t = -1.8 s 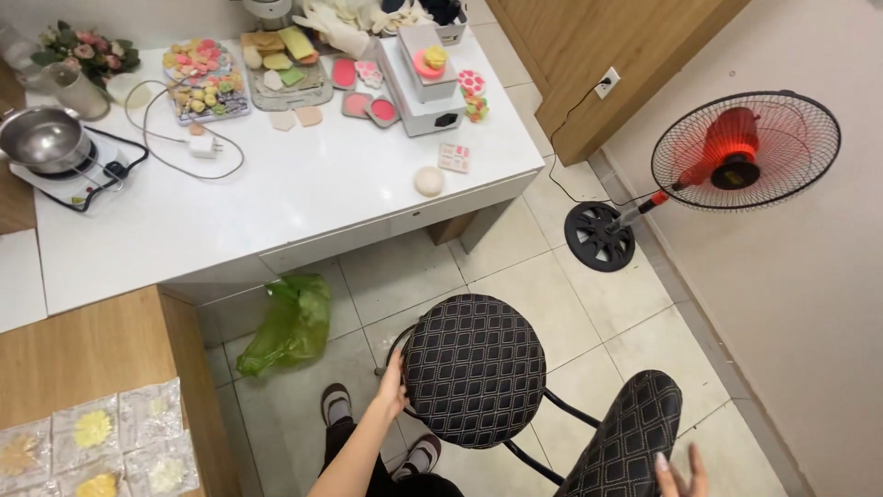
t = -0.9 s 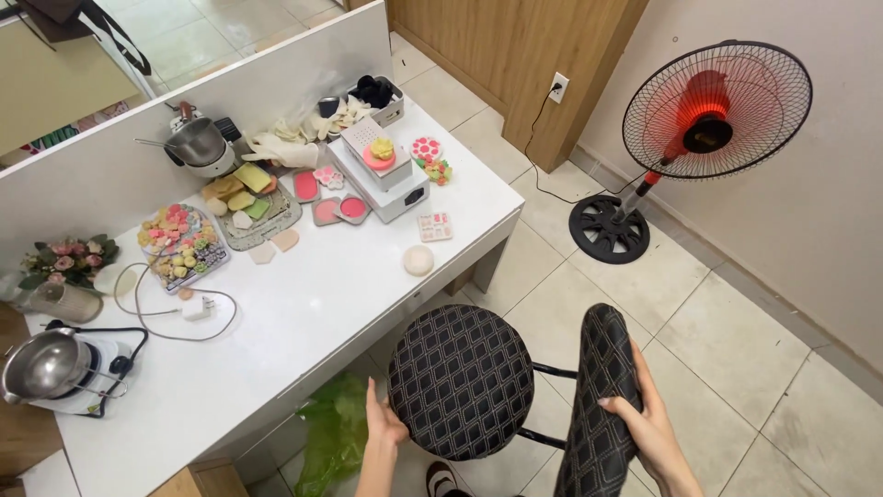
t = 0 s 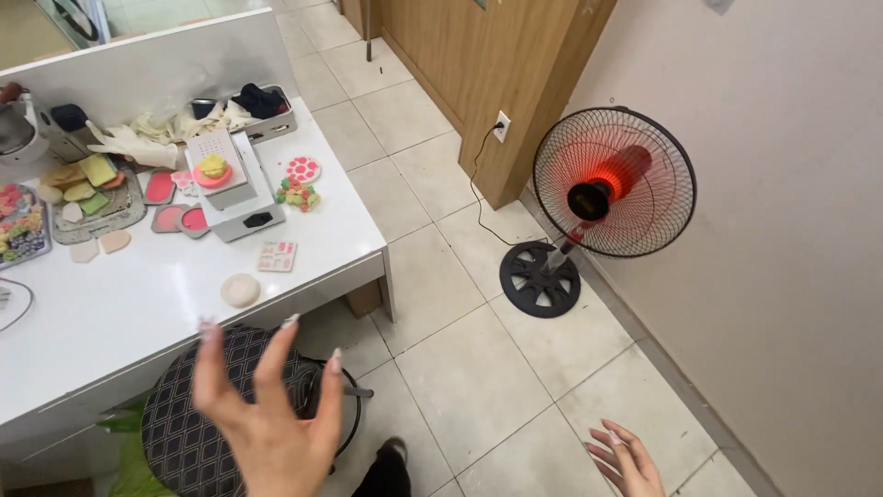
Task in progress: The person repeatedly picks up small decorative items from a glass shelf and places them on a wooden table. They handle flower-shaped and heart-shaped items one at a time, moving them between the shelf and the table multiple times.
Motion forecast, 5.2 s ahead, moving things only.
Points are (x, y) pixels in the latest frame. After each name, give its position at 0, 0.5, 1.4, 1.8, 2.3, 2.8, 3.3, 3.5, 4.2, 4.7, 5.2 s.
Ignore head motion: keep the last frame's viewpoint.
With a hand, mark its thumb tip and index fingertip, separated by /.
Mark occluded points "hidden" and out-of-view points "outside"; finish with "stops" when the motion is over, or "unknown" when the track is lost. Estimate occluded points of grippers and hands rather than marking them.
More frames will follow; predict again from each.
left hand: (331, 361)/(287, 324) (418, 165)/(399, 137) unknown
right hand: (615, 436)/(606, 426) (553, 241)/(545, 240) outside outside outside outside outside outside outside outside outside

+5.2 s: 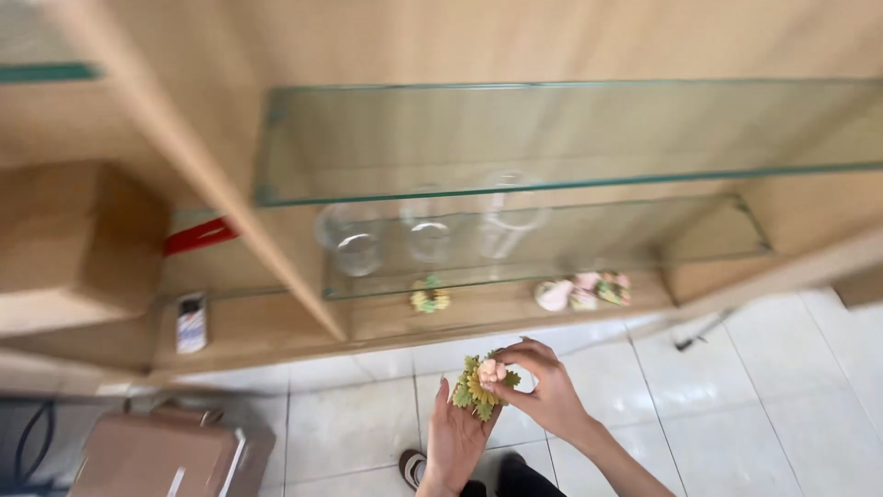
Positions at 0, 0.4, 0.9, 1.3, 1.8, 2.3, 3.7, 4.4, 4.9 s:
yellow flower ornament with green leaves and pink top: (483, 384) (750, 420) outside outside outside outside outside outside outside
left hand: (443, 380)/(482, 367) (675, 390)/(708, 392) outside outside outside outside outside outside outside
right hand: (493, 387)/(497, 362) (749, 458)/(792, 403) outside outside outside outside outside outside outside

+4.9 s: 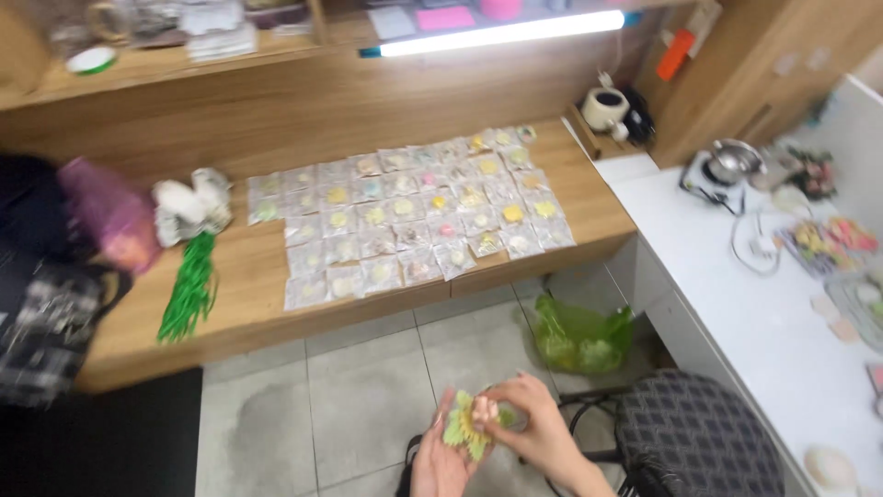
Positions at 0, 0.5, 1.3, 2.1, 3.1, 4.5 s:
yellow flower ornament with green leaves and pink top: (473, 421) (488, 248) (596, 145) (557, 139) (590, 85) hidden
left hand: (438, 426)/(454, 395) (483, 293)/(494, 266) (582, 178)/(582, 173) (545, 156)/(533, 151) (658, 174)/(670, 156) outside
right hand: (481, 430)/(484, 403) (492, 279)/(497, 259) (639, 197)/(624, 197) (617, 246)/(607, 248) unknown

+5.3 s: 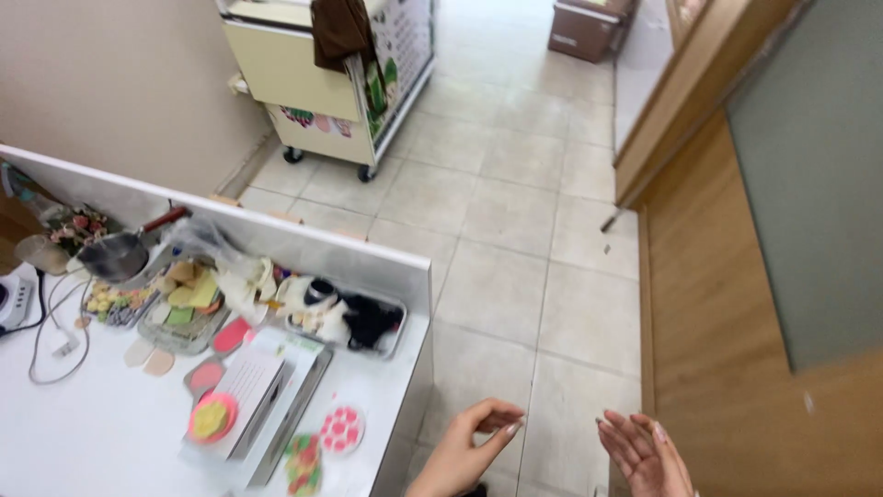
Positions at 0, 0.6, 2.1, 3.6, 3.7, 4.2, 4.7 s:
left hand: (517, 427)/(522, 417) (597, 135)/(598, 132) outside (686, 1)/outside (688, 0)/outside outside outside
right hand: (655, 429)/(630, 420) (670, 212)/(652, 212) outside outside outside outside outside

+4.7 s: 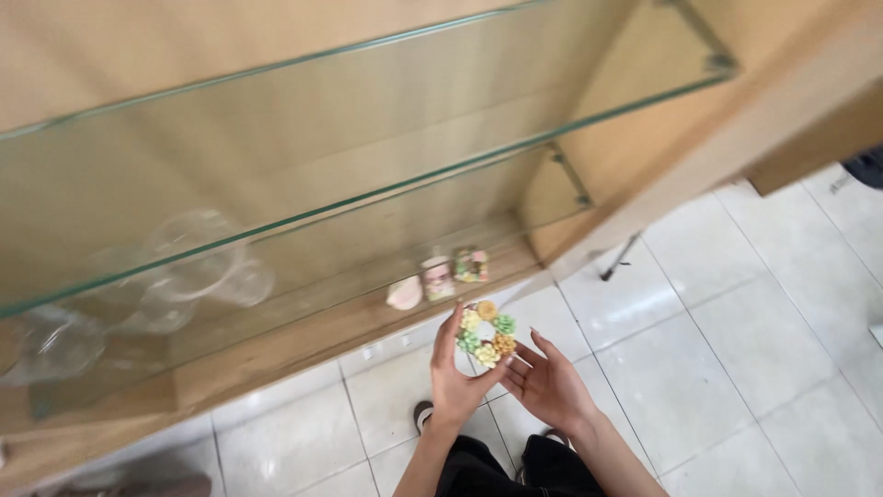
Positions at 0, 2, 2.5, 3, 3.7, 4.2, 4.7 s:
green, yellow and orange succulent wreath ornament: (486, 333) outside outside outside outside outside outside
left hand: (505, 358)/(458, 304) outside outside outside outside outside unknown

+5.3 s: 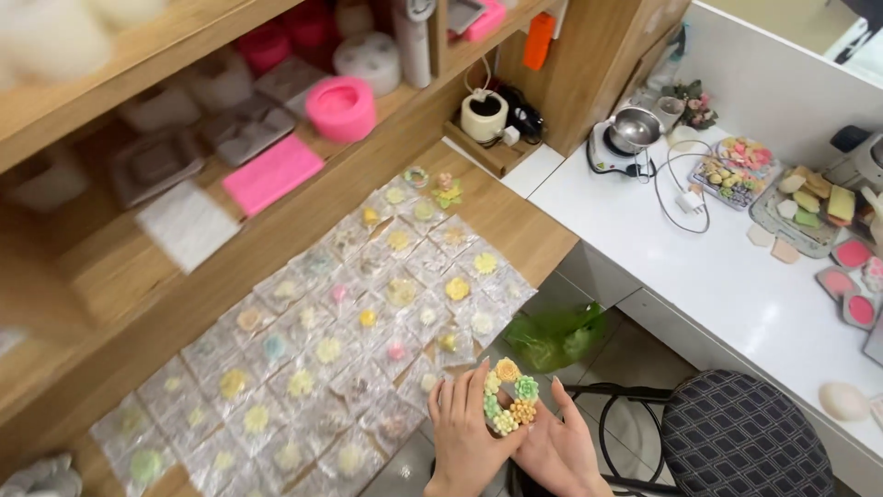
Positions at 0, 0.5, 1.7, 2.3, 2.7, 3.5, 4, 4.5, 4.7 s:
green, yellow and orange succulent wreath ornament: (510, 396) (562, 250) (488, 196) (485, 192) (485, 194) (485, 193) (499, 163) stops
left hand: (526, 429)/(481, 364) (568, 280)/(527, 241) (497, 220)/(472, 194) (499, 209)/(492, 203) (498, 206)/(494, 204) (499, 204)/(496, 201) (532, 167)/(533, 167) (549, 136)/(556, 134) (554, 133)/(561, 134)
right hand: (556, 384)/(505, 380) (593, 246)/(552, 252) (647, 262)/(609, 264) (665, 265)/(625, 272) (664, 268)/(624, 273) (664, 266)/(625, 272) (660, 264)/(621, 271) (653, 262)/(614, 270) (653, 263)/(614, 272)

